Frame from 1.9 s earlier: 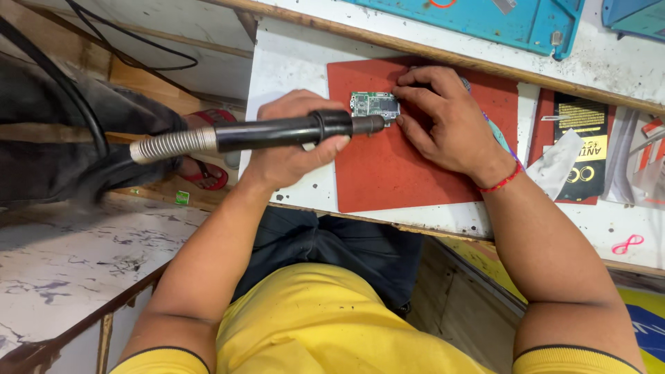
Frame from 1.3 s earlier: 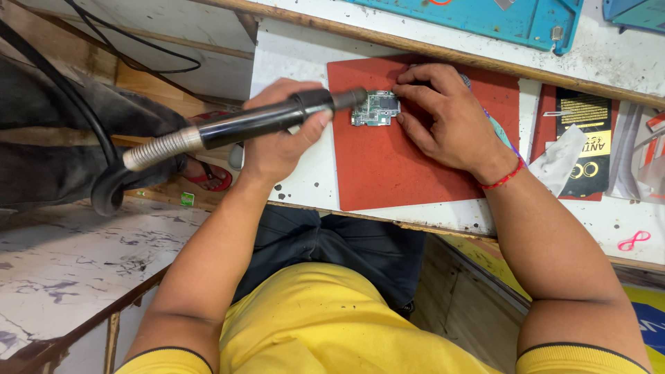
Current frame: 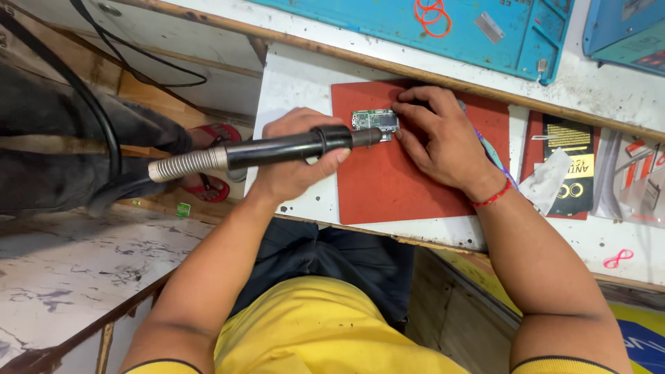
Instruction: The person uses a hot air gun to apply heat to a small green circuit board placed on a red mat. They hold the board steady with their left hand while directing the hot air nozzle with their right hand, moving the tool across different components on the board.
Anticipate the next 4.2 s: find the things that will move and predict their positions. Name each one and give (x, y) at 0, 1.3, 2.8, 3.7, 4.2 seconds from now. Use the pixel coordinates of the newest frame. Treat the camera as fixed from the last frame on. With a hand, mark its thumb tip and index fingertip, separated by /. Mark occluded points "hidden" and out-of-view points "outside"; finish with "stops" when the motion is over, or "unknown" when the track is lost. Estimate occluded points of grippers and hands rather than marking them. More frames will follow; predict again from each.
black hot air gun: (274, 151) (259, 132) (271, 144) (271, 144) (280, 147)
left hand: (348, 151)/(341, 129) (329, 120)/(320, 101) (343, 150)/(340, 125) (346, 147)/(340, 121) (352, 153)/(346, 123)

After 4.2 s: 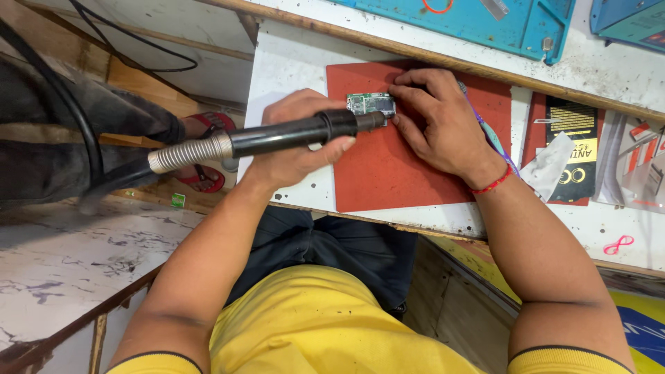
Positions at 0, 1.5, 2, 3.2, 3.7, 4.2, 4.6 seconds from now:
black hot air gun: (276, 137) (258, 127) (257, 128) (262, 134) (264, 128) (262, 126) (259, 131)
left hand: (352, 141)/(345, 110) (334, 116)/(321, 93) (340, 122)/(330, 100) (345, 130)/(337, 102) (343, 123)/(332, 102) (340, 124)/(331, 102) (345, 131)/(338, 111)

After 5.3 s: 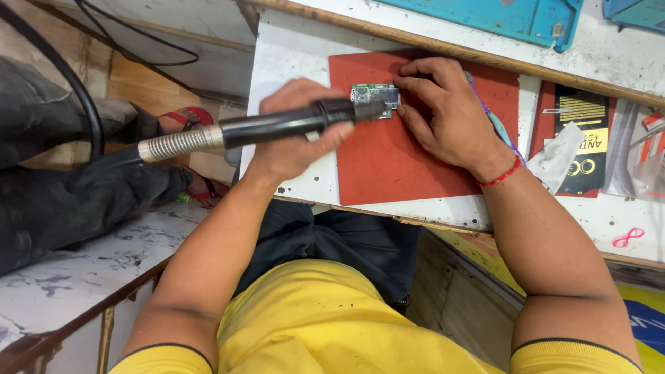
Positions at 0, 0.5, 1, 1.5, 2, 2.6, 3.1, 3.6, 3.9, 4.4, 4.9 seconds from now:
left hand: (350, 128)/(344, 102) (348, 123)/(340, 97) (343, 113)/(334, 89) (339, 104)/(325, 78) (351, 131)/(347, 105) (343, 113)/(333, 89) (348, 127)/(339, 103) (351, 130)/(343, 99) (344, 112)/(334, 85) (346, 118)/(338, 93) (341, 125)/(332, 102)
right hand: (402, 112)/(398, 80) (402, 110)/(398, 80) (402, 110)/(397, 80) (401, 109)/(396, 79) (402, 108)/(398, 81) (400, 109)/(398, 82) (399, 111)/(394, 81) (398, 110)/(395, 81) (402, 112)/(399, 81) outside/(474, 368) outside/(441, 361)

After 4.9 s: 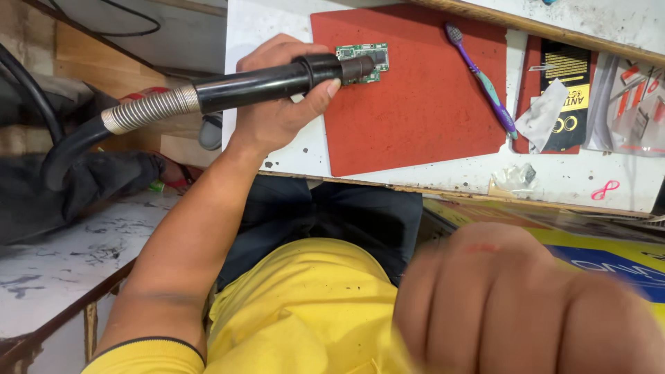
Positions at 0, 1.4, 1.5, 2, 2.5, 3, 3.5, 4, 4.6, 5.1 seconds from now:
black hot air gun: (247, 88) (256, 91) (240, 78) (247, 82) (256, 88) (249, 86) (240, 80) (239, 76) (256, 87) (238, 78)
left hand: (337, 84)/(328, 59) (343, 96)/(333, 66) (329, 62)/(314, 36) (337, 74)/(324, 51) (342, 93)/(333, 61) (337, 72)/(322, 45) (331, 63)/(315, 34) (327, 61)/(310, 32) (340, 82)/(326, 51) (325, 63)/(311, 39)
right hand: (434, 335)/(456, 317) (392, 73)/(386, 39) (392, 75)/(387, 40) (393, 72)/(388, 41) (391, 70)/(385, 37) (394, 69)/(392, 35) (391, 69)/(387, 34) stops

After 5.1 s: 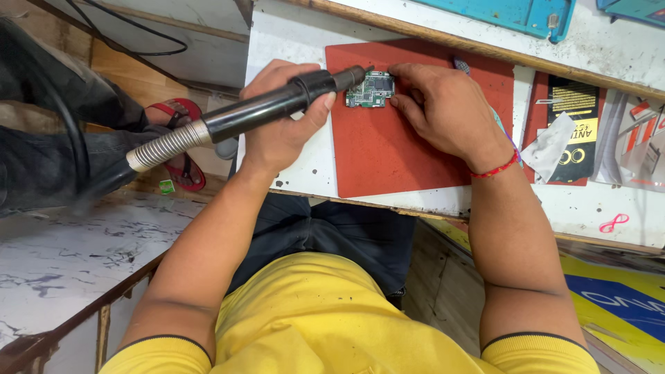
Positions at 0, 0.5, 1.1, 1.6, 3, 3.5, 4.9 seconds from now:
black hot air gun: (251, 113) (251, 112) (261, 122) (250, 119) (264, 126) (265, 130) (257, 122)
left hand: (333, 99)/(320, 76) (334, 101)/(322, 78) (345, 119)/(335, 91) (336, 106)/(321, 80) (345, 121)/(334, 91) (347, 126)/(336, 95) (340, 109)/(327, 79)

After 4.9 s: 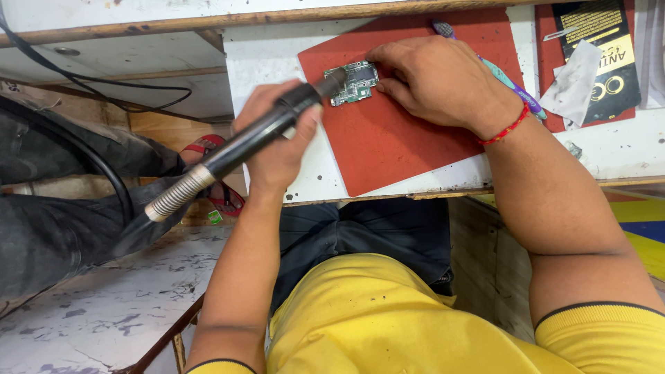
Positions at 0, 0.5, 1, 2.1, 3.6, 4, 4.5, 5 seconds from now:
left hand: (320, 109)/(299, 84) (307, 101)/(286, 79) (320, 108)/(300, 85) (316, 107)/(302, 87) (324, 122)/(311, 98) (329, 120)/(318, 101) (318, 112)/(303, 91) (307, 99)/(290, 80)

